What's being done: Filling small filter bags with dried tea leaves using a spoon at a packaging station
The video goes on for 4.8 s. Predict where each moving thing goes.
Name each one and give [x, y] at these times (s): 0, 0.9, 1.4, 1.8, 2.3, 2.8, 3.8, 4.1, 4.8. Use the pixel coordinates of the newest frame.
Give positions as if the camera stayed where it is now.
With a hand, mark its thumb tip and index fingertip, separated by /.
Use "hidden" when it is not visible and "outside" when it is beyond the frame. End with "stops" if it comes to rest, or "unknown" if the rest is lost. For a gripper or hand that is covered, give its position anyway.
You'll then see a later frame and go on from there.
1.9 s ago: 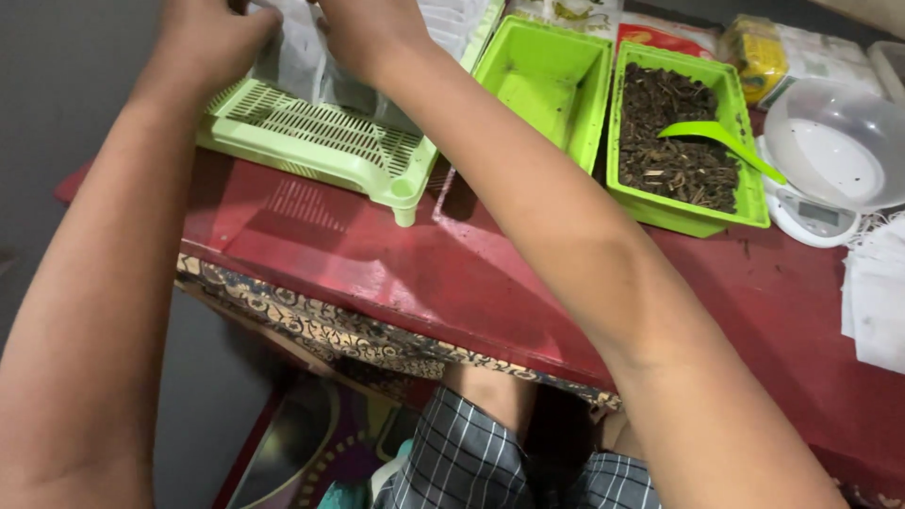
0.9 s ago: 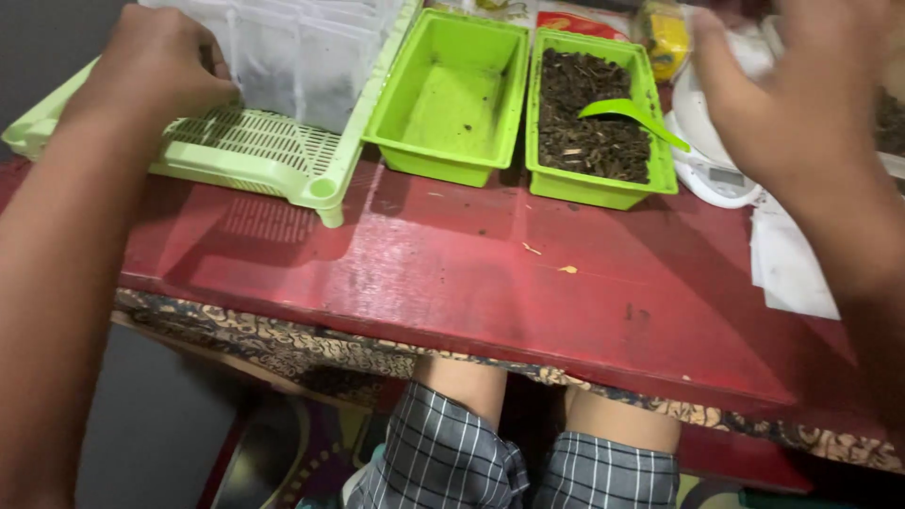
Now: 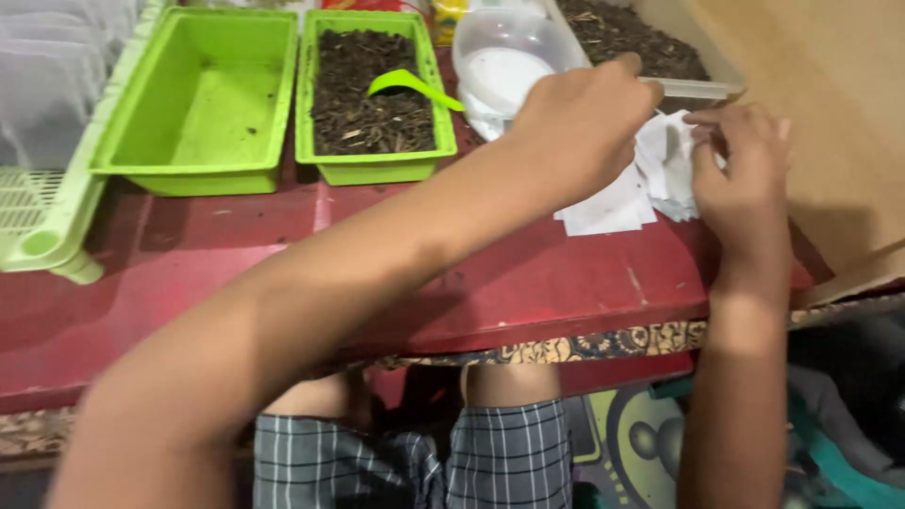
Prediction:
white drawstring filter bag: hidden [722, 114] [528, 85] [368, 66] [332, 70] [357, 69] [361, 66] [344, 53] [345, 74]
left hand: [610, 128]/[628, 113] [697, 93]/[703, 84] [549, 31]/[544, 5] [362, 23]/outside [356, 48]/[332, 40] [404, 126]/[383, 1] [388, 90]/[379, 36] [363, 55]/outside [385, 102]/[355, 59]
right hand: [703, 142]/[683, 124] [722, 114]/[724, 109] [546, 88]/[575, 15] [392, 23]/[386, 1] [392, 47]/[376, 44] [396, 80]/[383, 66] [416, 55]/[398, 42] [413, 81]/[454, 73] [407, 48]/[403, 18]

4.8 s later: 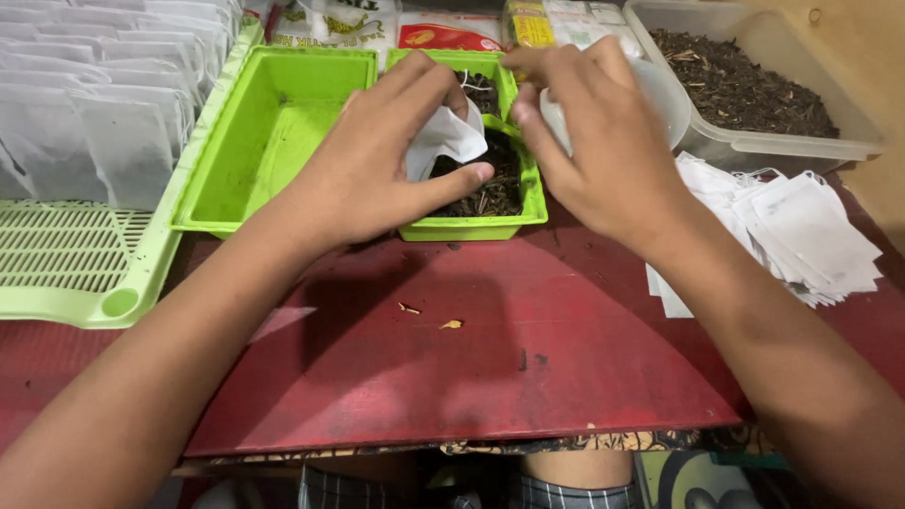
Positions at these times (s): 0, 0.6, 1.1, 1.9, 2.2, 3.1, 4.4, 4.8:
white drawstring filter bag: [445, 139] [443, 147] [468, 145] [465, 149] [424, 110] [406, 102] [412, 99] [415, 99]
green plastic spoon: [502, 129] [502, 129] [502, 129] [502, 129] [502, 129] [498, 131] [501, 163] [493, 163]
left hand: [486, 170]/[457, 122] [491, 160]/[471, 139] [472, 186]/[485, 91] [494, 187]/[477, 97] [450, 136]/[433, 73] [425, 120]/[415, 89] [430, 115]/[430, 85] [432, 116]/[435, 94]
right hand: [516, 110]/[514, 77] [490, 134]/[492, 144] [501, 140]/[490, 127] [505, 131]/[505, 118] [517, 142]/[537, 124] [543, 110]/[539, 105] [514, 148]/[522, 149] [504, 149]/[507, 151]

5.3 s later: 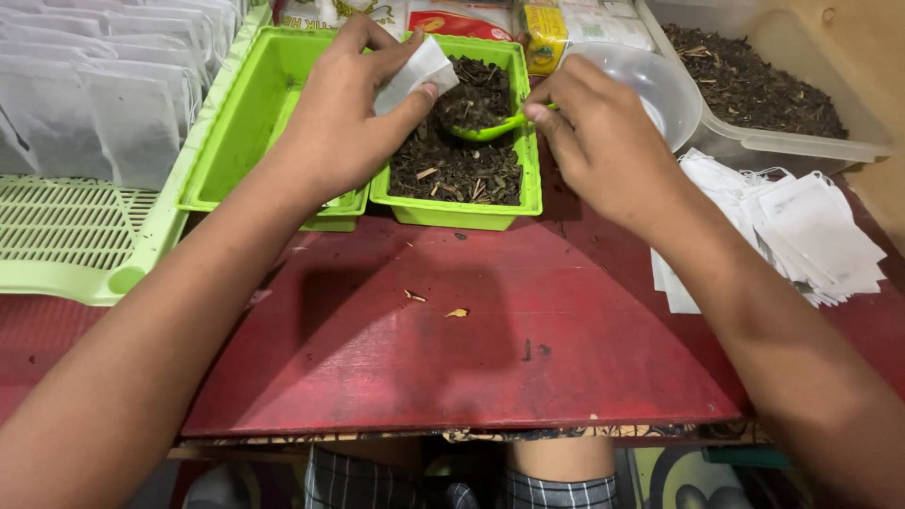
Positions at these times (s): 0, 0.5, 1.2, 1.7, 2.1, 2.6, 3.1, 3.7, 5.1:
white drawstring filter bag: [417, 79] [422, 99] [427, 109] [432, 117] [446, 126] [467, 129] [458, 112] [447, 107] [487, 109]
green plastic spoon: [498, 129] [528, 115] [535, 105] [528, 106] [533, 101] [536, 91] [513, 75] [513, 32] [537, 153]
left hand: [429, 88]/[435, 59] [429, 116]/[441, 68] [429, 133]/[448, 86] [434, 138]/[460, 95] [452, 160]/[475, 74] [469, 181]/[496, 60] [474, 174]/[469, 64] [455, 83]/[461, 65] [468, 92]/[454, 79]
right hand: [533, 109]/[535, 109] [566, 82]/[561, 87] [588, 72]/[568, 80] [571, 74]/[556, 79] [564, 74]/[547, 82] [559, 76]/[540, 69] [543, 76]/[532, 58] [567, 43]/[570, 26] [515, 87]/[537, 92]

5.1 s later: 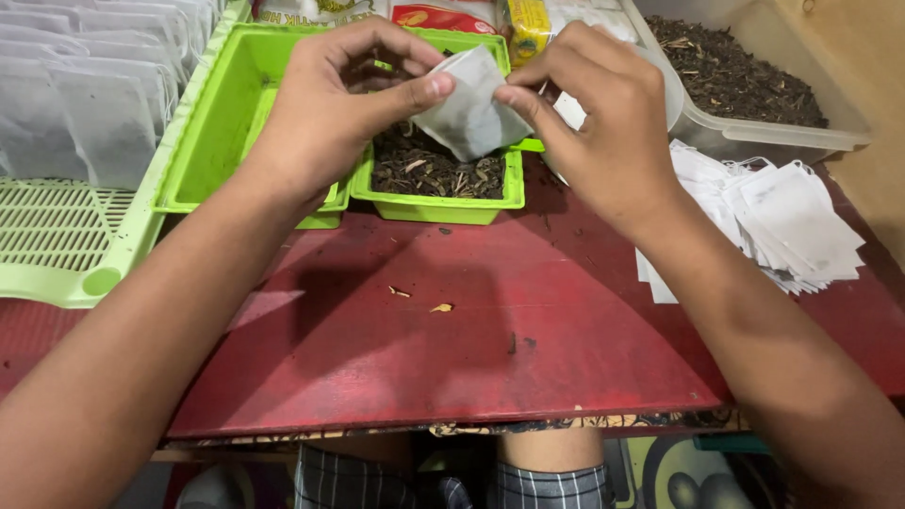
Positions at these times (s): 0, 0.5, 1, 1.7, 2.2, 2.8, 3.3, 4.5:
white drawstring filter bag: [470, 103] [462, 101] [466, 100] [478, 74] [472, 48] [473, 50] [476, 81] [481, 46]
left hand: [450, 86]/[436, 73] [451, 89]/[438, 84] [449, 64]/[444, 68] [468, 113]/[461, 92] [471, 124]/[471, 83] [468, 90]/[473, 74] [469, 102]/[465, 101] [467, 114]/[470, 74]
right hand: [496, 81]/[518, 86] [489, 93]/[511, 87] [513, 66]/[527, 80] [481, 113]/[478, 87] [476, 119]/[480, 72] [478, 124]/[485, 74] [491, 107]/[487, 63] [483, 114]/[493, 100]

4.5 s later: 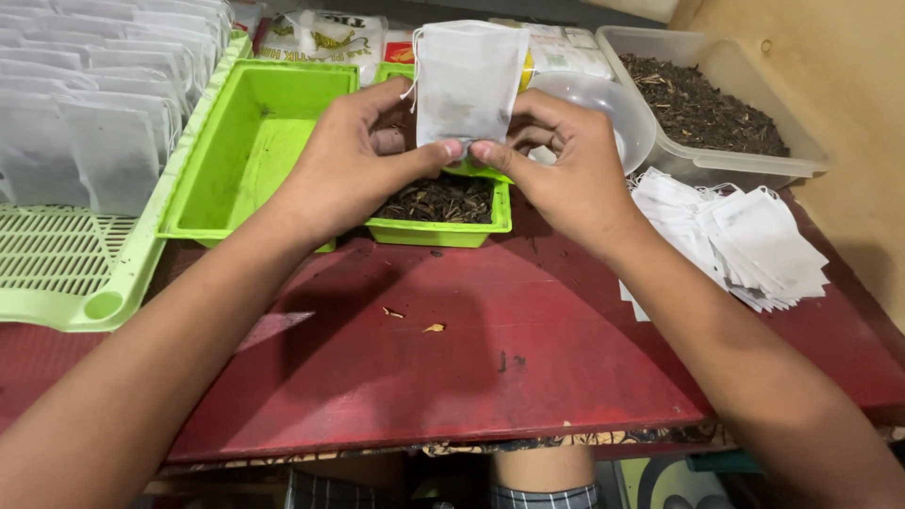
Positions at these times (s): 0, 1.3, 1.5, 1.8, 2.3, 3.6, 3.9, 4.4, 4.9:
white drawstring filter bag: [467, 88] [646, 78] [629, 92] [603, 121] [591, 130] stops
left hand: [455, 146]/[457, 111] [630, 56]/[602, 36] [600, 72]/[610, 53] [574, 86]/[597, 76] [530, 68]/[543, 46] [537, 31]/[491, 70] [531, 42]/[482, 82] [527, 51]/[475, 84] [504, 68]/[482, 84]
right hand: [469, 147]/[478, 135] [664, 81]/[720, 42] [645, 105]/[654, 100] [607, 128]/[626, 158] [661, 117]/[651, 112] [688, 102]/[671, 103] [686, 103]/[668, 104] [684, 110]/[665, 109] [674, 112]/[654, 114]

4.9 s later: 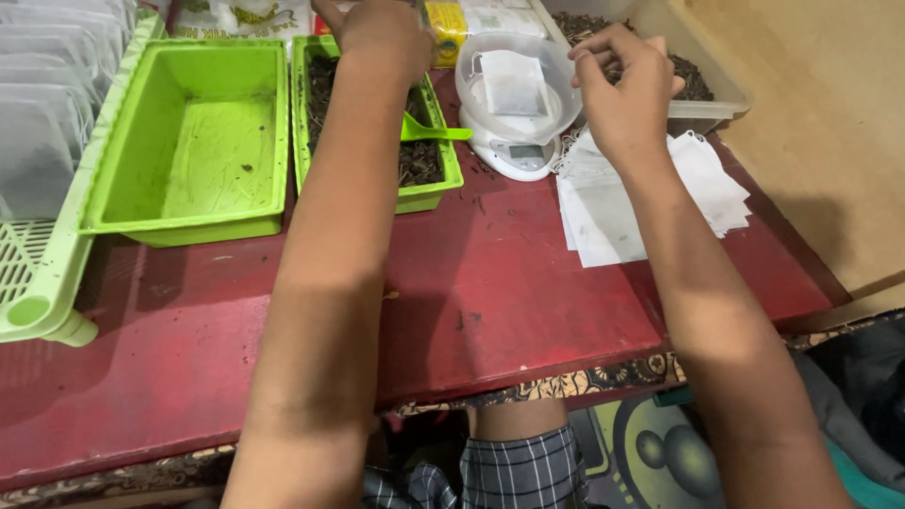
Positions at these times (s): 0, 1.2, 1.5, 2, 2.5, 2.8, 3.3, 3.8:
left hand: [426, 27]/[407, 45] [433, 48]/[406, 46] [432, 48]/[409, 45] [432, 48]/[405, 39] [431, 50]/[411, 19] [430, 51]/[411, 28] [434, 49]/[407, 36] [432, 48]/[407, 36]
right hand: [586, 56]/[568, 60] [574, 72]/[550, 65] [579, 50]/[549, 60] [567, 56]/[546, 62] [593, 75]/[562, 51] [586, 70]/[559, 53] [599, 78]/[561, 53] [587, 70]/[565, 51]

